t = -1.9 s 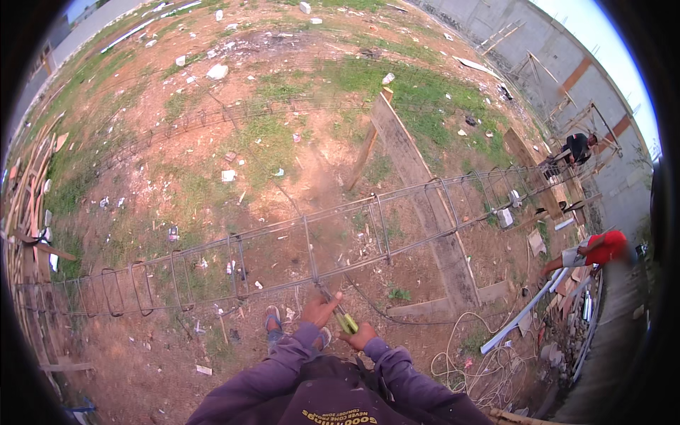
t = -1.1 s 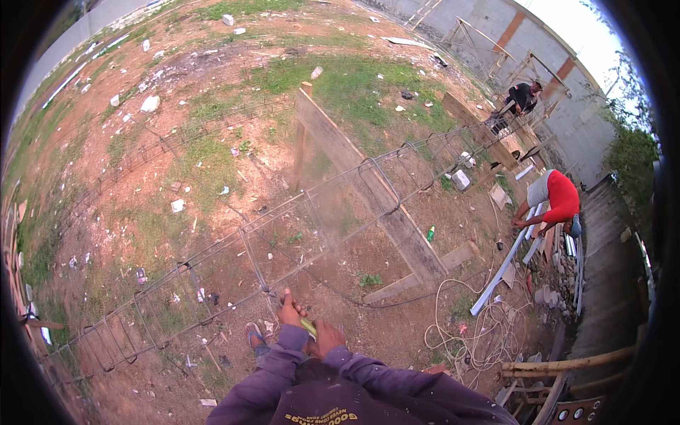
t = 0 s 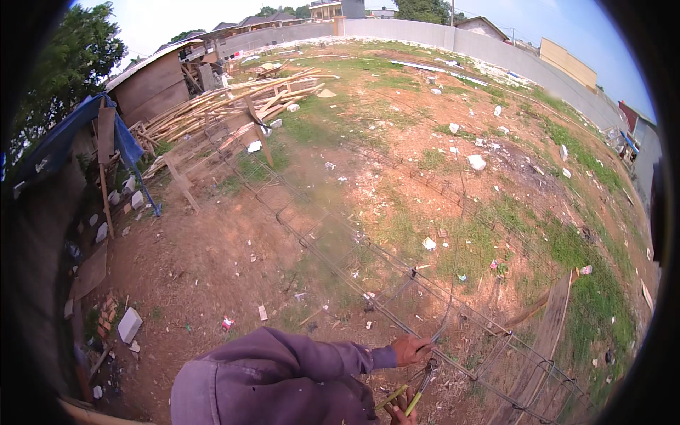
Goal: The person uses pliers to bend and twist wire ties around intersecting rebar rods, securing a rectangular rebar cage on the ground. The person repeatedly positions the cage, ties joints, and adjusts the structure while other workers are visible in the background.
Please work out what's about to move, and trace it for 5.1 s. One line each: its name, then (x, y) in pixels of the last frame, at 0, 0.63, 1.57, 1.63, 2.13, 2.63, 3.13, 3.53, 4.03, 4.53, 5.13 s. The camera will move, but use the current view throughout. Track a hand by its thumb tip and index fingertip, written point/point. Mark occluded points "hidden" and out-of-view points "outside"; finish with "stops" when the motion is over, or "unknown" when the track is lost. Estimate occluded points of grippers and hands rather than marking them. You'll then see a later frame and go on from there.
pliers with yellow-green handles: (416, 388) outside (490, 395) stops
thin tie wire: hidden hidden (387, 368) (386, 369) (389, 355) (353, 327) (366, 307) (355, 310) (371, 307) (368, 306) (370, 313)
left hand: (431, 343)/(428, 343) (400, 380)/(389, 383) (395, 363)/(397, 367) (399, 361)/(400, 364) (396, 343)/(400, 344) (351, 316)/(352, 315) (377, 295)/(379, 296) (364, 299)/(367, 302) (374, 298)/(375, 298) (379, 296)/(372, 301) (380, 310)/(368, 311)
right hand: (395, 402)/(394, 399) outside (485, 396)/(494, 400) (492, 403)/(503, 408) (385, 367)/(382, 365) (351, 335)/(347, 336) (355, 325)/(354, 324) (337, 320)/(339, 321) (362, 319)/(371, 318) (357, 317)/(362, 314) (363, 315)/(364, 314)

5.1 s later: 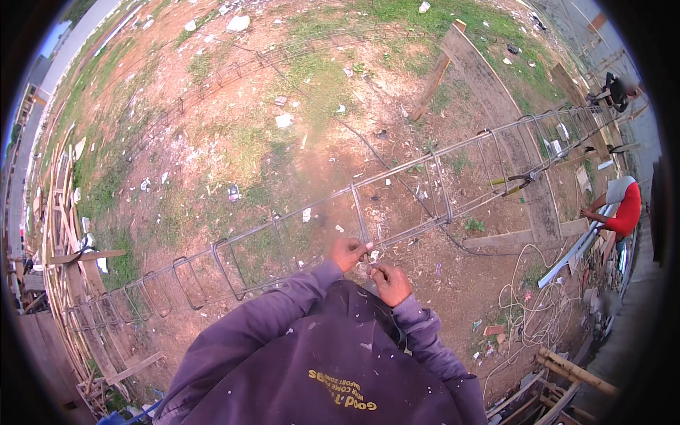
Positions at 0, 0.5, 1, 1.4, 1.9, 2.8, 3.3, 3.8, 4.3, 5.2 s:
pliers with yellow-green handles: (515, 183) (515, 183) (515, 183) (515, 183) (515, 183) (515, 183) (515, 183) (515, 183) (546, 176) (404, 292)
thin tie wire: (371, 258) (377, 242) (380, 245) (372, 245) (374, 245) (357, 264) (352, 262) hidden hidden hidden
left hand: (371, 245)/(362, 256) (377, 242)/(371, 250) (376, 241)/(366, 255) (371, 243)/(361, 257) (368, 245)/(361, 255) (363, 253)/(353, 255) (359, 249)/(350, 254) (350, 241)/(345, 253) (359, 243)/(353, 253) (378, 245)/(372, 252)
right hand: (374, 271)/(370, 267) (384, 248)/(391, 238) (387, 253)/(389, 244) (377, 258)/(374, 245) (387, 253)/(384, 245) (351, 291)/(353, 285) (349, 283)/(344, 291) (493, 213)/(501, 208) (558, 169)/(558, 169) (409, 309)/(400, 286)

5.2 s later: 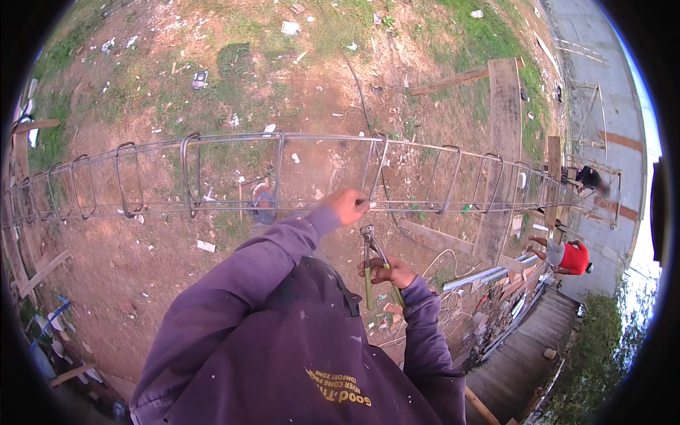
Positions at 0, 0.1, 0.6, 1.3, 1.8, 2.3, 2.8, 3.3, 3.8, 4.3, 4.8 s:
pliers with yellow-green handles: (375, 258) (375, 253) (373, 247) (377, 241) (385, 226) (368, 219) hidden hidden hidden hidden hidden
left hand: (372, 204)/(359, 208) (373, 205)/(359, 208) (371, 205)/(362, 208) (370, 204)/(362, 206) (371, 200)/(361, 203) (368, 197)/(356, 197) (366, 194)/(356, 192) (368, 194)/(356, 192) (369, 191)/(354, 192) (366, 210)/(364, 199) (368, 216)/(367, 218)
right hand: (377, 276)/(369, 249) (374, 271)/(367, 242) (363, 257)/(363, 253) (376, 261)/(389, 252) (396, 245)/(405, 229) (386, 245)/(398, 225) (382, 237)/(395, 212) (379, 229)/(392, 206) (375, 223)/(388, 201) (373, 218)/(384, 198) (371, 214)/(382, 196)

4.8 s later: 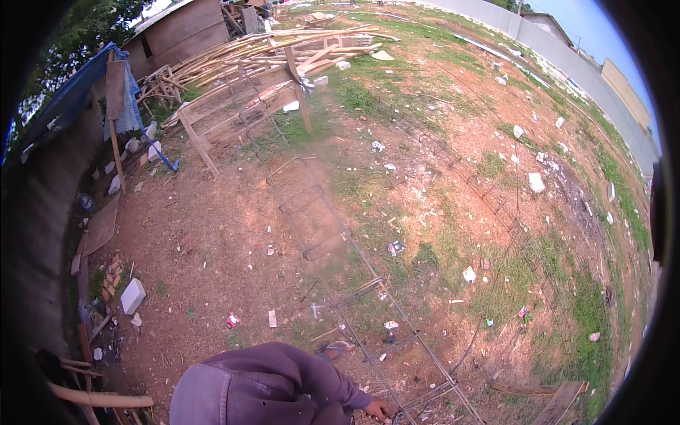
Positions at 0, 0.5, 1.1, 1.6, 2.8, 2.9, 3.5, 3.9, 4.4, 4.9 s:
left hand: (392, 420)/(389, 421) (392, 414)/(386, 417) (408, 416)/(405, 420) (367, 391)/(366, 397) outside/(386, 422) outside/(381, 421) (350, 422)/(357, 411) (336, 408)/(342, 396) (311, 347)/(315, 338) (333, 357)/(339, 336)
right hand: (396, 420)/(413, 418) (397, 418)/(412, 417) outside/(418, 423) outside outside outside unknown

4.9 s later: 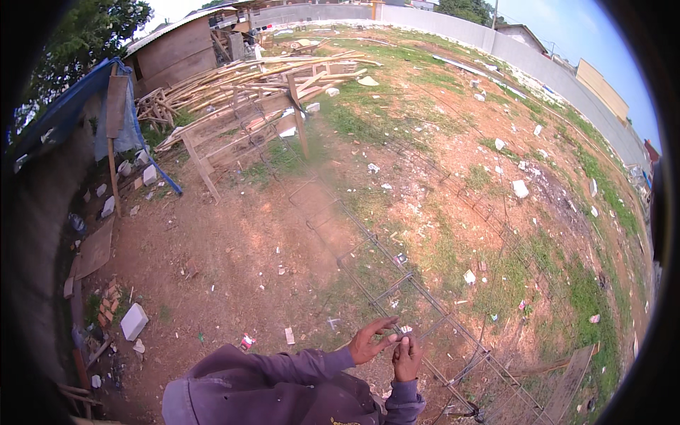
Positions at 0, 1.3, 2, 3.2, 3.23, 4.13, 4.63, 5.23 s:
thin tie wire: hidden hidden hidden (397, 330) (401, 333) (427, 378) hidden hidden
left hand: (393, 337)/(395, 318) (391, 315)/(392, 313) (366, 310)/(368, 306) (401, 322)/(406, 315) (405, 326)/(410, 319) (436, 372)/(432, 372) (419, 353)/(418, 357) (375, 306)/(375, 311)
right hand: (405, 336)/(396, 339) (546, 379)/(544, 372) (554, 358)/(565, 328) (390, 341)/(387, 332) (396, 345)/(394, 336) (422, 386)/(418, 379) (412, 375)/(399, 370) (390, 339)/(390, 335)

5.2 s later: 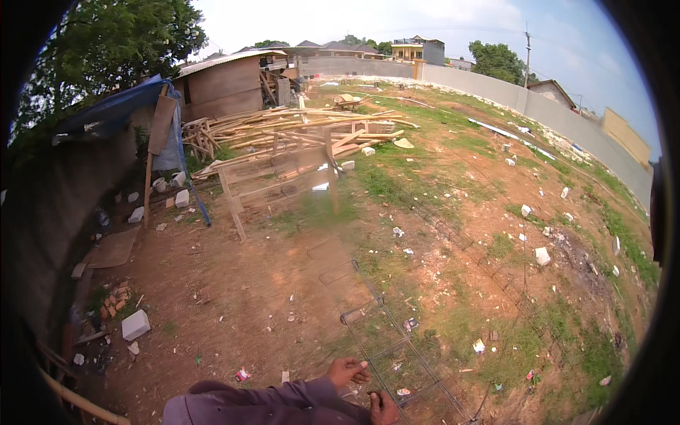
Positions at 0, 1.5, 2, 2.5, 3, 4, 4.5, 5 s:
thin tie wire: hidden hidden hidden (367, 353) (374, 374) (385, 406) stops
left hand: (365, 362)/(365, 368) (323, 338)/(325, 342) (343, 325)/(345, 328) (376, 345)/(375, 349) (400, 393)/(399, 391) (394, 404)/(388, 404) stops
right hand: (373, 396)/(376, 392) (457, 332)/(442, 325) (345, 275)/(347, 260) (368, 365)/(361, 367) outside (377, 410)/(377, 406) (383, 416)/(381, 415) (380, 409)/(379, 409)

